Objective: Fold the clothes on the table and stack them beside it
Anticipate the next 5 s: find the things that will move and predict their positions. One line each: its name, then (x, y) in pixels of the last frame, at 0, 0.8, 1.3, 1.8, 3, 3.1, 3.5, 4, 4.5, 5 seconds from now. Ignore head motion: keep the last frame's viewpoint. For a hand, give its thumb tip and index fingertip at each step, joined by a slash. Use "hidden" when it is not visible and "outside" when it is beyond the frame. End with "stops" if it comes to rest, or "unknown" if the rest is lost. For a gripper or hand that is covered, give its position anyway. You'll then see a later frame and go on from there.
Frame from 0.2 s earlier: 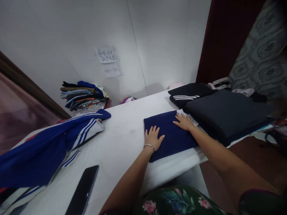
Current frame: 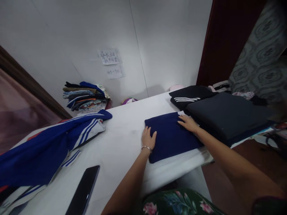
navy and white folded garment: (171, 136) (146, 143) (144, 144) stops
left hand: (155, 132)/(150, 128) (127, 135)/(126, 136) (136, 130)/(131, 127) (136, 130)/(131, 127) unknown
right hand: (179, 122)/(179, 118) (163, 134)/(163, 125) (145, 125)/(148, 120) (152, 124)/(155, 120) (167, 141)/(169, 132) (166, 139)/(169, 130) (167, 138)/(167, 130) (155, 148)/(153, 137) (152, 148)/(150, 137) (152, 131)/(152, 125)

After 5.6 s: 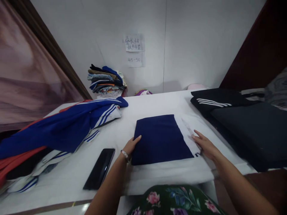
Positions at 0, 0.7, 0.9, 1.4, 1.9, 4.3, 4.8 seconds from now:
navy and white folded garment: (162, 139) (162, 139) (166, 140) (233, 127) (285, 118) hidden hidden
left hand: (142, 135)/(143, 137) (141, 138)/(142, 136) (143, 139)/(143, 134) (189, 128)/(183, 118) (256, 119)/(241, 113) (205, 149)/(201, 149) (185, 143)/(182, 144)
right hand: (191, 135)/(192, 130) (187, 138)/(183, 126) (193, 138)/(187, 123) (268, 125)/(254, 107) outside unknown

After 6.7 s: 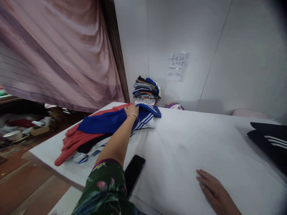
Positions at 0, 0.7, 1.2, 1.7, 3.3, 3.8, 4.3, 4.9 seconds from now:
blue and white track jacket: (117, 121) (183, 148) (206, 167) (218, 176) (198, 179) (221, 192) (251, 171) (196, 156)
left hand: (138, 105)/(137, 108) (235, 159)/(226, 162) outside (211, 171)/(210, 174) (187, 188)/(186, 170) (182, 167)/(177, 150) (183, 90)/(168, 83) (192, 159)/(189, 152)
right hand: (202, 187)/(197, 179) (241, 173)/(225, 168) (246, 178)/(237, 163) (257, 177)/(247, 167) (208, 142)/(209, 144) outside outside (236, 177)/(229, 166)

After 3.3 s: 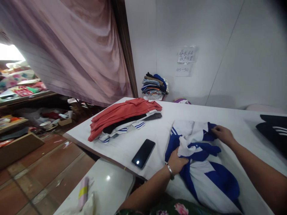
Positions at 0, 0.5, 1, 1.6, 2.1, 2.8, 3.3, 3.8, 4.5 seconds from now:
blue and white track jacket: (200, 158) (214, 158) (229, 136) (200, 141) (201, 142) (208, 160) (202, 163) (200, 162) (198, 162)
left hand: (189, 161)/(189, 149) (184, 139)/(182, 128) (187, 79)/(175, 75) (196, 142)/(193, 138) (202, 175)/(198, 161) (232, 190)/(220, 189) (193, 141)/(196, 138) unknown
right hand: (212, 130)/(213, 132) outside outside (234, 157)/(229, 150) (208, 175)/(207, 156) (261, 203)/(251, 202) (218, 165)/(217, 155) (217, 166)/(216, 156) (220, 140)/(224, 133)

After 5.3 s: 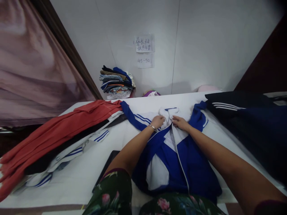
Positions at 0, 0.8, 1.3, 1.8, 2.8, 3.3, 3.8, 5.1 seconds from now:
blue and white track jacket: (173, 152) (171, 144) (165, 132) (163, 132) (168, 133) (170, 137) (168, 143) (167, 144)
left hand: (164, 118)/(165, 121) (145, 108)/(144, 109) (144, 121)/(143, 121) (141, 130)/(137, 131) (156, 152)/(155, 142) (145, 142)/(148, 144) (159, 176)/(166, 160) (148, 160)/(152, 150)
right hand: (172, 120)/(171, 116) (170, 111)/(169, 110) (169, 119)/(166, 117) (180, 169)/(174, 155) (184, 161)/(179, 154) (206, 152)/(201, 153) (190, 190)/(177, 179) (186, 186)/(180, 175)

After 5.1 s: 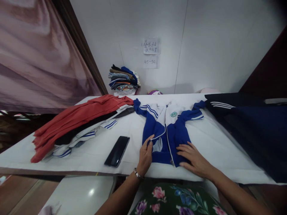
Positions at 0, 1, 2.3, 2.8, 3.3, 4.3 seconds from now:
blue and white track jacket: (167, 130) (167, 130) (163, 133) (164, 133) (162, 135) (164, 132)
left hand: (151, 141)/(154, 135) (170, 166)/(170, 160) unknown
right hand: (180, 164)/(176, 156) (175, 162)/(171, 160) (181, 123)/(183, 117) (181, 122)/(183, 116) (181, 123)/(181, 117) (185, 122)/(184, 115)

